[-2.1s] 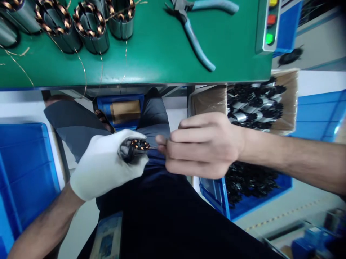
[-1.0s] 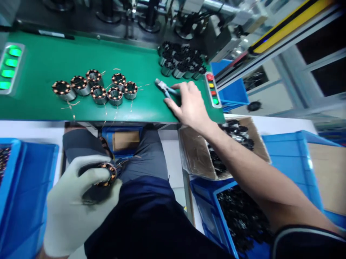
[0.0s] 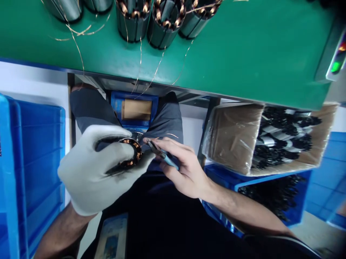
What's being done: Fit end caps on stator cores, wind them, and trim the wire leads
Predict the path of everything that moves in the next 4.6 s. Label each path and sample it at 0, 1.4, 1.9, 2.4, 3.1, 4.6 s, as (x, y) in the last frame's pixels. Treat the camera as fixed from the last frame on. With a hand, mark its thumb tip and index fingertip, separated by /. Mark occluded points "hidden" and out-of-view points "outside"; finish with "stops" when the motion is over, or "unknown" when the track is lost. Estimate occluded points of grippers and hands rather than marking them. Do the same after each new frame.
blue-handled wire cutters: (162, 155) (156, 140) hidden hidden (179, 135) (162, 156)
copper-wound stator: (125, 153) (122, 130) outside outside hidden hidden
copper-wound stator: (65, 9) (65, 9) (65, 9) (65, 9) outside hidden
left hand: (146, 152)/(134, 154) (127, 122)/(126, 130) outside outside (41, 1)/outside unknown
right hand: (163, 166)/(143, 144) (152, 144)/(148, 122) unknown

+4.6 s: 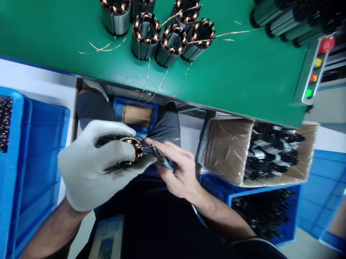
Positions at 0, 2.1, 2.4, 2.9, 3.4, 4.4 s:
blue-handled wire cutters: (162, 158) (149, 139) (142, 141) (159, 145) (163, 153) (154, 143)
copper-wound stator: (115, 15) (115, 15) (115, 15) (122, 84) (129, 145) (136, 130)
right hand: (159, 164)/(142, 143) (147, 145)/(145, 132) (143, 149)/(137, 131) (157, 152)/(146, 134) (161, 163)/(147, 139) (152, 148)/(147, 127)

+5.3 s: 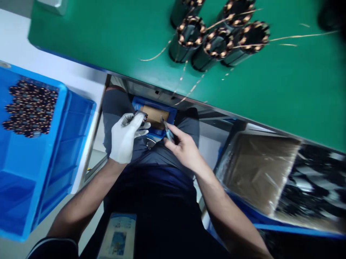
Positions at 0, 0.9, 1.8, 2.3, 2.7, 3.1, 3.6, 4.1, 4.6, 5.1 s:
blue-handled wire cutters: (168, 132) hidden (174, 142) (186, 151) (184, 153) (182, 143) (180, 144) (175, 135) (169, 137) (164, 138)
copper-wound stator: (139, 119) (28, 145) hidden hidden hidden hidden hidden hidden hidden hidden
copper-wound stator: (187, 39) (187, 39) (159, 60) (155, 94) (153, 112) (152, 126) (168, 125) (151, 117) (19, 149) (41, 150)
left hand: (147, 112)/(137, 120) (38, 137)/(33, 145) (182, 87)/(173, 76) unknown

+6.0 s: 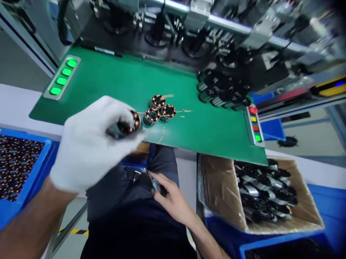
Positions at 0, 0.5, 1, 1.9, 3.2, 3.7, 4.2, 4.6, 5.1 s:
blue-handled wire cutters: (156, 185) (153, 184) (153, 183) (150, 176) (144, 164) (146, 167) (148, 171) (150, 174) (168, 191)
copper-wound stator: (126, 124) (128, 153) (129, 178) (136, 163) (113, 158) (7, 219) outside hidden hidden
copper-wound stator: (151, 117) (151, 117) (151, 117) (151, 117) (151, 117) (151, 117) (151, 117) (151, 116) (139, 174)
right hand: (151, 190)/(144, 173) (151, 192)/(138, 168) (152, 191)/(137, 172) (146, 181)/(143, 162) (142, 172)/(138, 156) unknown

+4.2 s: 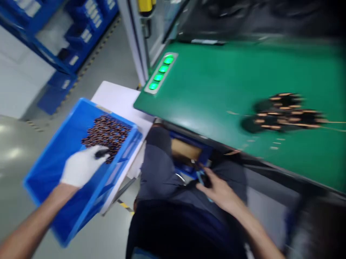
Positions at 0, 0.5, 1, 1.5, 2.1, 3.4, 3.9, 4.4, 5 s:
blue-handled wire cutters: (215, 179) (216, 183) (270, 220) (254, 212) (235, 191) (212, 178) (205, 177) (197, 175) (231, 195)
copper-wound stator: (263, 122) (266, 116) (238, 183) (217, 186) (218, 166) (99, 153) (111, 167) hidden hidden
copper-wound stator: (281, 102) (281, 102) (281, 102) (281, 102) (281, 102) (281, 102) (281, 102) (281, 102) (287, 110)
left hand: (109, 154)/(109, 152) (259, 126)/(264, 119) (254, 194)/(246, 187) (233, 195)/(221, 187) (225, 171)/(216, 170) (105, 160)/(99, 157) (118, 170)/(113, 171) (157, 132)/(162, 110) (291, 124)/(277, 120)

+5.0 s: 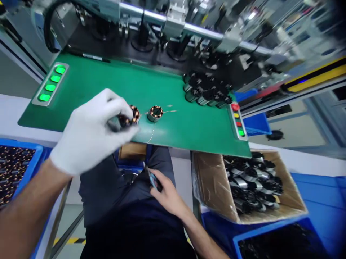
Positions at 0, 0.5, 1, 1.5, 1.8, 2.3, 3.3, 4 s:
blue-handled wire cutters: (153, 179) (145, 185) (147, 186) (145, 172) (136, 176) (139, 175) (149, 168) hidden
copper-wound stator: (129, 117) (116, 180) (114, 173) (113, 167) (124, 163) (129, 163) outside (21, 242)
left hand: (136, 124)/(132, 123) (130, 184)/(125, 179) unknown
right hand: (152, 189)/(143, 171) (147, 197)/(130, 173) (147, 200)/(130, 174) (146, 184)/(134, 163) (138, 182)/(130, 164) (137, 182)/(134, 162) (143, 175)/(144, 160) unknown

